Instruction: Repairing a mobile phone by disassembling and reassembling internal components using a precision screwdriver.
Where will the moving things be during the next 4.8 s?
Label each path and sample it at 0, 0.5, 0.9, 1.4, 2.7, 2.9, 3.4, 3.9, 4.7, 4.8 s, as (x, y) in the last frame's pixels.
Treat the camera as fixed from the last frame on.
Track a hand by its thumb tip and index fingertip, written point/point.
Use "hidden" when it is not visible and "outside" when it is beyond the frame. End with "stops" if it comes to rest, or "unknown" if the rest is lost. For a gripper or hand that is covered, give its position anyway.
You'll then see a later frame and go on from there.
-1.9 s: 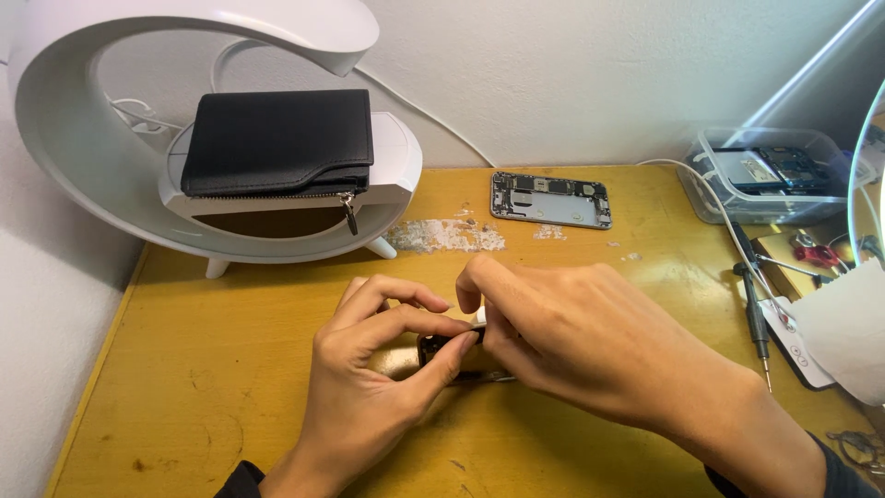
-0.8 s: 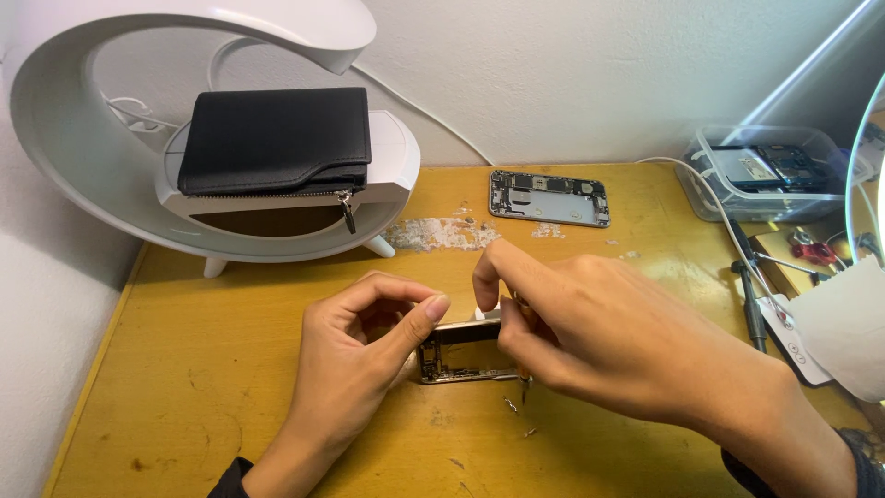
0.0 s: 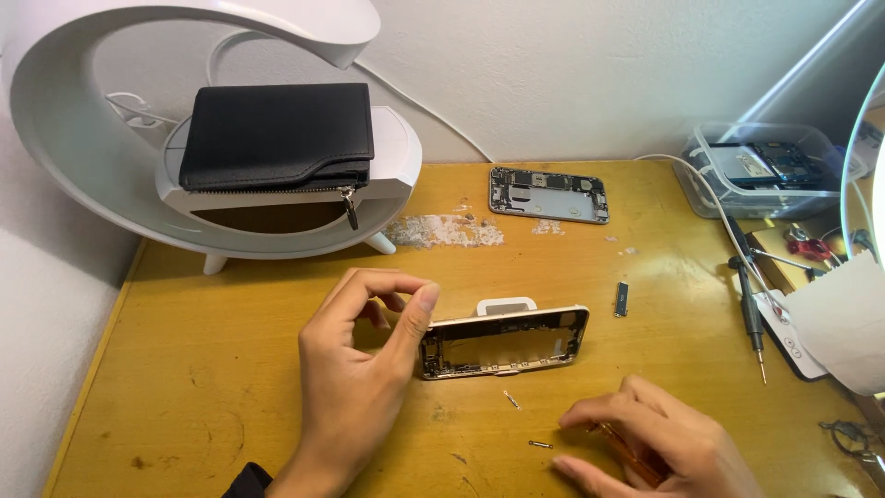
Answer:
gold phone housing: (502, 343) (502, 343) (502, 343) (502, 343) (502, 343) (502, 343) (502, 343) (496, 349) (484, 352) (485, 352)
orange precision screwdriver: (629, 447) (579, 412) hidden hidden (709, 344) (720, 353) (687, 319) (529, 311) (507, 331) (511, 328)
tiny metal bracket: (539, 444) (530, 444) hidden hidden (649, 318) (657, 322) hidden hidden (657, 328) (657, 328)
tiny metal bracket: (512, 400) (512, 400) (509, 396) (507, 395) (643, 318) (651, 321) hidden hidden (654, 325) (654, 325)
left hand: (430, 292)/(428, 300) (420, 286)/(421, 292) (423, 286)/(424, 293) (525, 331)/(518, 336) (543, 305)/(528, 285) (540, 302)/(518, 285) (468, 262)/(472, 279) (455, 362)/(441, 339) (451, 357)/(420, 368) (451, 358)/(417, 370)
right hand: (556, 465)/(561, 421) (545, 445)/(549, 431) (525, 408)/(527, 393) (522, 404)/(532, 393) (658, 337)/(661, 333) (671, 327)/(666, 324) (643, 292)/(662, 245) (497, 300)/(519, 247) (474, 328)/(495, 291) (475, 328)/(497, 289)

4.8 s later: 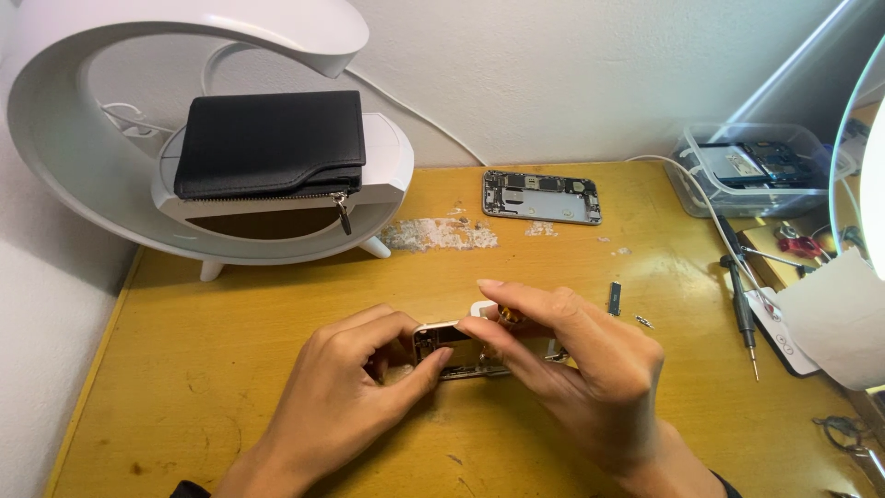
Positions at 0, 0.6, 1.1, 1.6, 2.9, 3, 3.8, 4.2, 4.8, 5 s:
orange precision screwdriver: (503, 325) (479, 309) (485, 308) (493, 316) (489, 317) (494, 311) (519, 300) (486, 317) (466, 320) (461, 316)
left hand: (446, 357)/(413, 369) (444, 355)/(408, 374) (444, 356)/(407, 372) (445, 356)/(409, 371) (446, 357)/(421, 364) (448, 358)/(440, 313) (455, 353)/(444, 351) (413, 318)/(411, 308) (420, 318)/(417, 323) (418, 315)/(415, 319)
right hand: (469, 326)/(490, 287) (453, 311)/(457, 264) (464, 313)/(464, 259) (474, 314)/(481, 270) (481, 311)/(474, 259) (485, 308)/(488, 256) (526, 279)/(551, 225) (463, 318)/(478, 275) (446, 327)/(457, 273) (435, 325)/(443, 267)

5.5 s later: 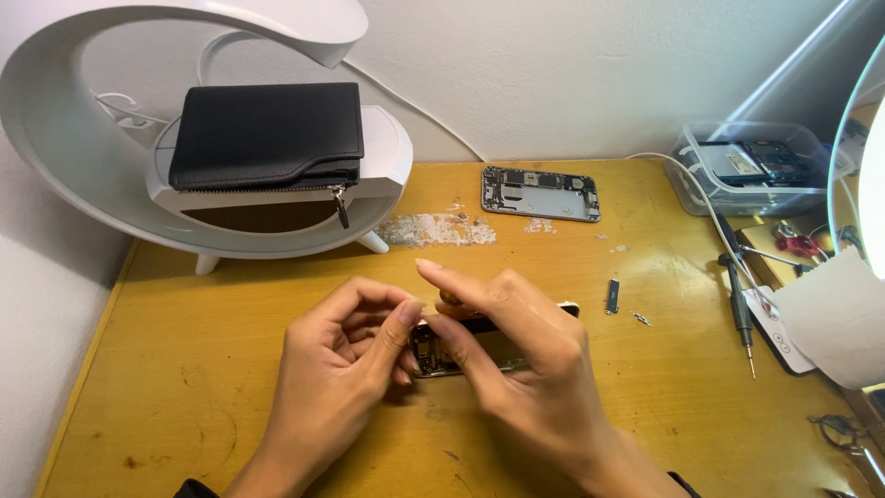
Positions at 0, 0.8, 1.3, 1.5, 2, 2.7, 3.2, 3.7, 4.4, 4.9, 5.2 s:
orange precision screwdriver: (449, 306) (444, 314) (443, 315) (444, 319) (447, 315) (469, 306) (481, 313) (473, 318) (536, 272) (525, 280) (544, 268)
left hand: (416, 311)/(415, 315) (417, 308)/(418, 315) (417, 307)/(418, 314) (416, 306)/(418, 316) (420, 308)/(420, 313) (415, 306)/(415, 310) (431, 319)/(429, 313) (421, 311)/(421, 313) (460, 349)/(458, 341) (464, 353)/(464, 341) (460, 343)/(456, 339)
right hand: (434, 321)/(428, 267) (436, 328)/(425, 281) (436, 329)/(421, 286) (424, 341)/(428, 283) (441, 329)/(428, 287) (463, 310)/(460, 264) (465, 318)/(465, 278) (457, 322)/(457, 291) (544, 252)/(573, 204) (528, 262)/(554, 215) (552, 245)/(580, 200)

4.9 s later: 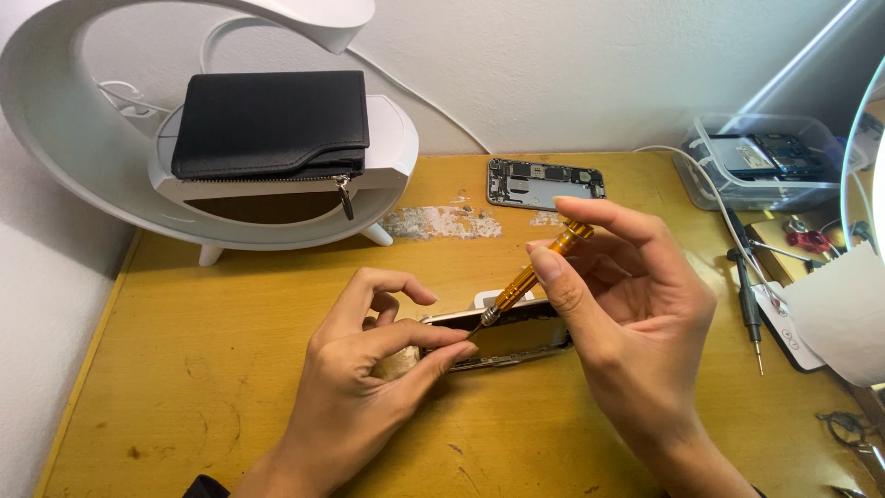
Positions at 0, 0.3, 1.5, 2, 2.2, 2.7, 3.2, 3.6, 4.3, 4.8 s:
gold phone housing: (502, 335) (503, 333) (504, 333) (503, 334) (482, 315) (437, 282) (438, 326) (440, 320) (449, 300) (455, 296)
orange precision screwdriver: (530, 274) (549, 263) (634, 235) (570, 241) (566, 242) (602, 217) (711, 221) (746, 190) (515, 288) (520, 282)
white plastic phone stand: (498, 299) (498, 299) (498, 299) (498, 299) (503, 358) (559, 265) (644, 217) stops
left hand: (467, 348)/(467, 335) (463, 338)/(459, 334) (463, 341)/(461, 330) (461, 341)/(463, 343) (426, 313)/(426, 313) (375, 277)/(378, 269) (402, 304)/(403, 304) (397, 289)/(399, 287) (435, 375)/(438, 374) (441, 385)/(439, 386)
right hand: (533, 256)/(561, 208) (558, 238)/(588, 193) (630, 215)/(586, 205) (556, 259)/(526, 267) (568, 291)/(530, 270) (571, 276)/(557, 240) (651, 214)/(655, 192) (667, 204)/(691, 162) (471, 335)/(478, 327) (474, 332)/(482, 325)

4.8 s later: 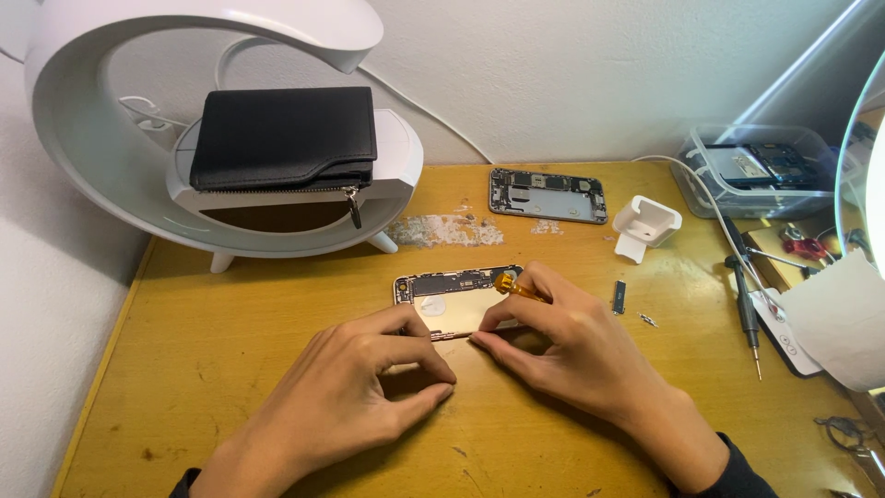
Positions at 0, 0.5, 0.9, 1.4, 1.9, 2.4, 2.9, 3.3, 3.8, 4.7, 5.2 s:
orange precision screwdriver: (523, 289) (522, 290) (521, 289) (496, 276) (445, 291) (442, 299) (445, 290) (447, 283) (436, 290) (430, 300) (424, 299)
left hand: (446, 389)/(444, 390) (460, 391)/(448, 385) (452, 381)/(444, 380) (392, 298)/(381, 277) (407, 311)/(392, 283) (407, 312)/(394, 283) (403, 317)/(387, 290) (408, 311)/(395, 283) stops
right hand: (478, 337)/(486, 331) (480, 337)/(488, 331) (481, 338)/(487, 332) (477, 285)/(481, 219) (424, 304)/(444, 246) (409, 312)/(425, 257) (400, 323)/(389, 281) (426, 297)/(443, 236) (417, 304)/(428, 248) (400, 316)/(427, 258) (413, 316)/(413, 262)

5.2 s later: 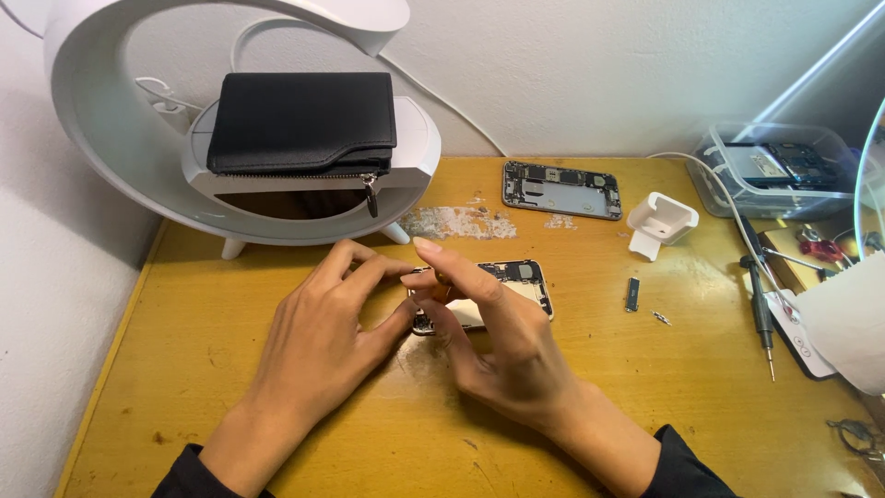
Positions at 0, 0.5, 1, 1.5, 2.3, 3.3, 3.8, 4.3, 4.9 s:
orange precision screwdriver: (440, 289) (435, 296) (441, 290) (443, 289) (437, 296) (436, 288) (459, 269) stops
left hand: (418, 305)/(410, 275) (416, 307)/(409, 273) (415, 305)/(411, 272) (417, 304)/(409, 273) (419, 303)/(409, 273) (421, 306)/(406, 274) (416, 297)/(414, 274) (416, 313)/(407, 307) (407, 321)/(398, 320)
right hand: (428, 306)/(432, 251) (418, 303)/(416, 261) (428, 304)/(425, 254) (438, 306)/(437, 250) (433, 304)/(420, 265) (419, 306)/(430, 247) (444, 283)/(472, 219) (453, 276)/(479, 218) (445, 277)/(464, 217)

